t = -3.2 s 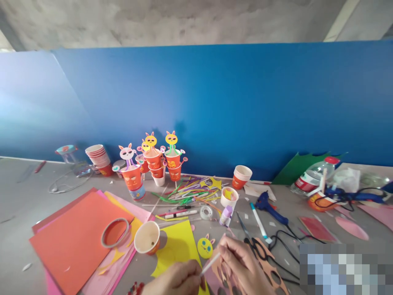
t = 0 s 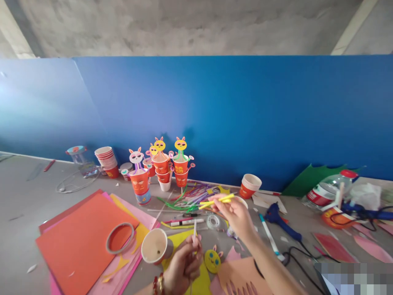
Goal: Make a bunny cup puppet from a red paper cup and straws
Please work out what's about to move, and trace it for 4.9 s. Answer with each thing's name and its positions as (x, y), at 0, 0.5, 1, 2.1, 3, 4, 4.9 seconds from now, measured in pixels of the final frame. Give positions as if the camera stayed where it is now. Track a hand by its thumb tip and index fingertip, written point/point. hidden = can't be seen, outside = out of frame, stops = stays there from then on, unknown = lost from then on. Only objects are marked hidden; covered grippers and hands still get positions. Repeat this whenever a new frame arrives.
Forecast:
white straw: (195, 236) (194, 250) (195, 248) (202, 252) (203, 256) (202, 246) (199, 254)
pair of yellow straws: (217, 201) (208, 267) (204, 273) (206, 284) (209, 286) (211, 280) (205, 268)
left hand: (199, 242)/(198, 245) (200, 243)/(202, 252) (203, 248)/(199, 260) (209, 260)/(205, 273) (213, 267)/(209, 275) (205, 250)/(206, 260) (211, 263)/(207, 267)
right hand: (216, 202)/(208, 202) (211, 279)/(196, 259) (216, 252)/(209, 251) (209, 251)/(209, 261) (209, 249)/(213, 259) (213, 248)/(217, 255) (210, 249)/(212, 257)

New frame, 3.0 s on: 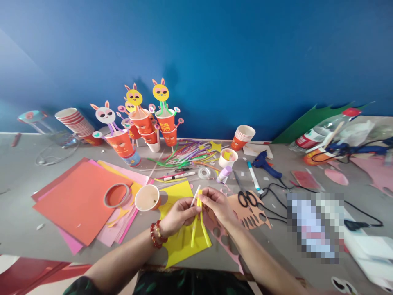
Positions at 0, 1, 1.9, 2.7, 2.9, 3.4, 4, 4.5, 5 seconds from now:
white straw: (193, 200) (193, 193) (190, 199) (184, 197) (179, 200) (177, 201) (176, 203) (178, 204) (179, 205)
pair of yellow straws: (199, 220) (201, 215) (195, 208) (190, 199) (191, 199) (189, 197) (189, 197) (187, 194) (190, 197)
left hand: (202, 207)/(199, 212) (195, 196)/(196, 202) (201, 205)/(197, 207) (194, 199)/(192, 199) (197, 202)/(193, 200) (196, 202)/(194, 202) (197, 201)/(194, 201) (195, 199)/(191, 202) (200, 202)/(195, 207)
right hand: (199, 195)/(202, 201) (202, 193)/(207, 198) (200, 195)/(202, 200) (196, 209)/(200, 216) (196, 206)/(200, 213) (197, 206)/(201, 214) (199, 208)/(201, 215) (204, 207)/(201, 208) (205, 206)/(200, 206)

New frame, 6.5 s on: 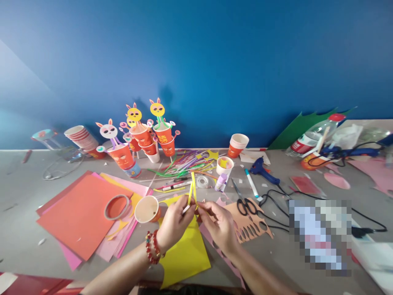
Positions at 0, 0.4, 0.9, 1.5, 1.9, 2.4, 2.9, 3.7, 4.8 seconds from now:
white straw: (185, 209) (186, 211) (186, 213) (191, 223) (190, 218) (182, 216) (178, 206) (181, 209) (181, 226)
pair of yellow straws: (192, 193) (192, 194) (193, 197) (197, 203) (195, 200) (191, 195) (193, 201) (194, 204) (194, 210)
left hand: (193, 205)/(192, 211) (193, 206)/(193, 211) (191, 210)/(190, 214) (191, 214)/(192, 219) (192, 210)/(192, 218) (189, 205)/(190, 210) (196, 199)/(200, 200) (199, 204)/(197, 208) (201, 212)/(197, 217)
right hand: (200, 209)/(197, 210) (201, 210)/(198, 212) (200, 213)/(197, 216) (204, 213)/(199, 217) (203, 214)/(196, 213) (213, 207)/(214, 220) (205, 207)/(202, 218) (205, 210)/(204, 208) (267, 264)/(259, 247)

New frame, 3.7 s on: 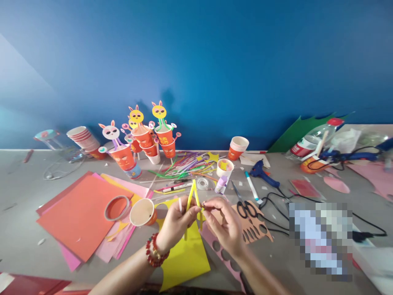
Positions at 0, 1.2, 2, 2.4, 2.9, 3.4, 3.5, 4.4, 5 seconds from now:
white straw: (182, 210) (182, 227) (184, 234) (188, 228) (188, 233) (196, 238) (195, 238) (193, 236) (196, 241)
pair of yellow straws: (194, 205) (194, 211) (195, 226) (198, 230) (197, 229) (196, 225) stops
left hand: (199, 205)/(197, 210) (201, 213)/(197, 218) (199, 212)/(200, 234) (202, 216)/(203, 238) (196, 207)/(197, 217) (200, 216)/(206, 212) (201, 215)/(207, 216) (199, 213)/(202, 222) (201, 213)/(206, 220)
right hand: (206, 212)/(204, 209) (267, 267)/(259, 250) (198, 204)/(200, 207) (199, 206)/(198, 206) (200, 209)/(201, 214) (198, 207)/(196, 211) (196, 209)/(195, 211) (197, 206)/(197, 208) (196, 206)/(193, 210)

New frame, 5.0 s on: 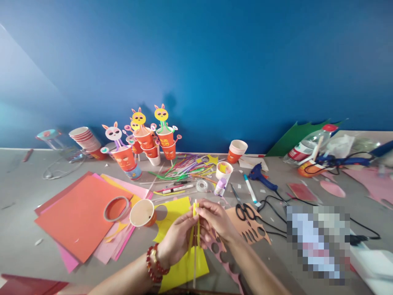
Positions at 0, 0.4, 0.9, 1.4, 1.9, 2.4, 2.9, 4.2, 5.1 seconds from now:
white straw: (195, 242) (198, 244) (197, 244) (196, 242) (196, 238) (197, 240) (196, 239) (188, 236) (182, 222)
pair of yellow straws: (195, 228) (196, 230) (197, 232) (197, 230) (196, 229) (196, 230) (196, 232) (186, 230) (182, 218)
small clear tape roll: (201, 185) (201, 185) (201, 185) (201, 185) (201, 185) (201, 185) (201, 185) (201, 184) (206, 205)
left hand: (201, 214)/(205, 221) (202, 216)/(202, 223) (203, 216)/(206, 222) (203, 216)/(208, 221) (203, 216)/(207, 224) (201, 217)/(205, 225) (203, 215)/(204, 225) (191, 214)/(193, 224) (186, 209)/(193, 212)
right hand: (196, 208)/(192, 212) (195, 209)/(194, 212) (199, 203)/(196, 209) (201, 201)/(196, 206) (195, 209)/(189, 212) (195, 208)/(187, 211) (196, 207)/(187, 210) (204, 188)/(197, 180) (217, 201)/(215, 200)

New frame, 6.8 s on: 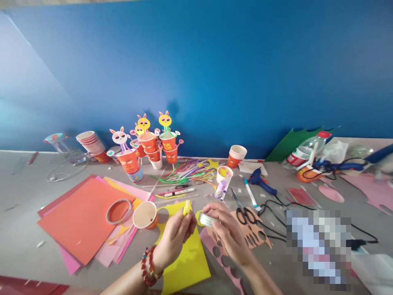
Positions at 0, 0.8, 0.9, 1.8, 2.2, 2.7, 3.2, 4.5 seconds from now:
white straw: (186, 221) (185, 215) (186, 213) (187, 215) (188, 216) (185, 227) (190, 228) (192, 228)
pair of yellow straws: (187, 214) (188, 219) (188, 218) (187, 220) (188, 222) (184, 225) (190, 225) (191, 225)
left hand: (192, 212)/(193, 227) (194, 218)/(191, 222) (195, 217)/(192, 222) (195, 221)/(191, 229) (196, 223)/(192, 229) (192, 213)/(194, 219) (197, 215)/(196, 226) (197, 215)/(197, 237)
right hand: (214, 219)/(205, 221) (208, 225)/(204, 223) (207, 225)/(204, 223) (204, 223)/(205, 220) (204, 223)/(204, 223) (215, 214)/(216, 220) (204, 212)/(205, 219) (201, 211)/(203, 217)

